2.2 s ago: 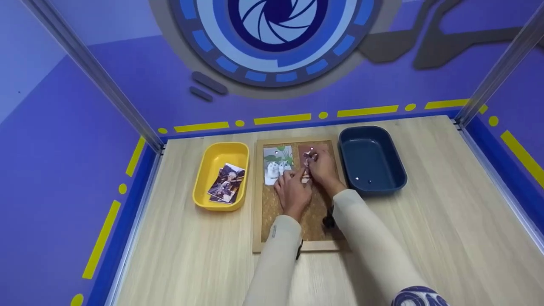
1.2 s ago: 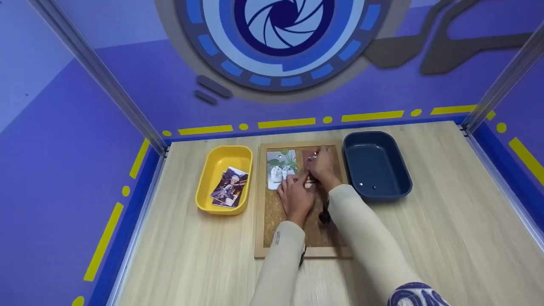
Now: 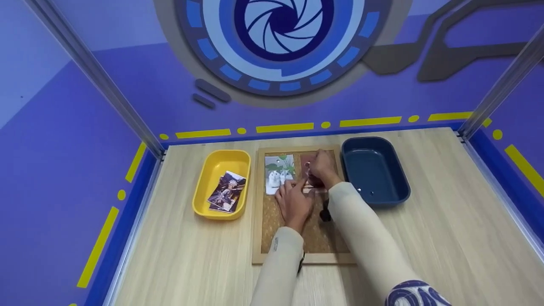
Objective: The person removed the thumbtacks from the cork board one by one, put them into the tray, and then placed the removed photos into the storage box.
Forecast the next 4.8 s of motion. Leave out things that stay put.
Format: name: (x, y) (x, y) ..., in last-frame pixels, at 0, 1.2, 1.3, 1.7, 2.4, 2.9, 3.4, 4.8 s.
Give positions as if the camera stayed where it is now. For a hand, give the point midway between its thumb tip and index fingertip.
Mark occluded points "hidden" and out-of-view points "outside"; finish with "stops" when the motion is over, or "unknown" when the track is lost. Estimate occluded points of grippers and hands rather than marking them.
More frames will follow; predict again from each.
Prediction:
right hand: (316, 162) (316, 161) (317, 161) (318, 162) (317, 162) (317, 162) (317, 162) (325, 169)

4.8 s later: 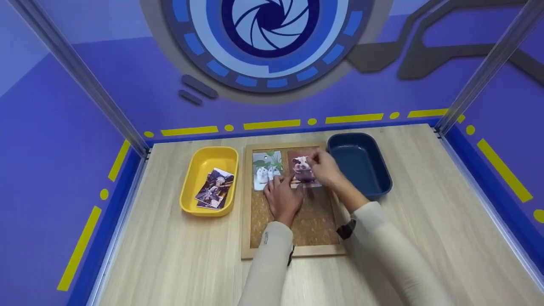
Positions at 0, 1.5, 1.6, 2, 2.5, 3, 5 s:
silver thumbtack: (308, 159) hidden hidden (359, 183) stops
left hand: (299, 182) (302, 182) (302, 182) (300, 182) (298, 182) (299, 183) (192, 208)
right hand: (312, 164) (362, 173) (356, 167) (326, 164) (306, 173) (308, 179) (310, 177)

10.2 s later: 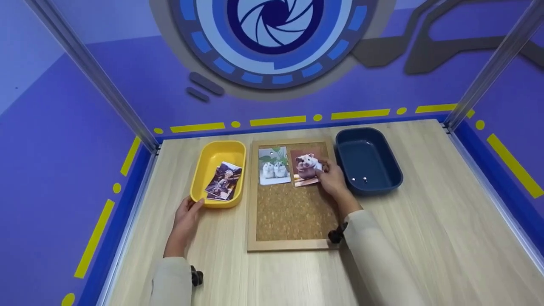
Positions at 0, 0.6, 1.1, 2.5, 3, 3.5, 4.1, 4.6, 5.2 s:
brown photo of a single hamster: (307, 167) (307, 166) (293, 161) (235, 176) (235, 176) (231, 177) (224, 179) stops
right hand: (320, 169) (322, 167) (309, 162) (245, 180) (243, 185) (239, 182) (234, 185) (244, 180) (272, 177)

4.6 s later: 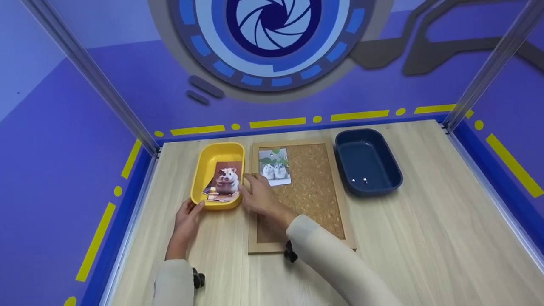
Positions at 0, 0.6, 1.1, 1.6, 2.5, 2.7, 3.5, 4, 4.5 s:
left hand: (202, 201) (207, 205) (233, 216) (259, 204) (273, 180) stops
right hand: (244, 182) (272, 179) (299, 175) (300, 177) (291, 174) (289, 172) (272, 168) stops

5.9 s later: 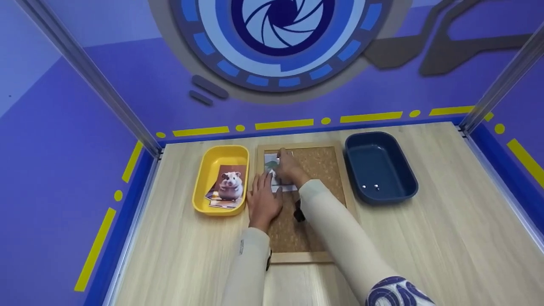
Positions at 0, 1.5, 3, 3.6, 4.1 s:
silver thumbtack: hidden hidden (283, 162) (292, 180) (302, 197)
right hand: (279, 165) (282, 159) (287, 169) (296, 185) (305, 203)

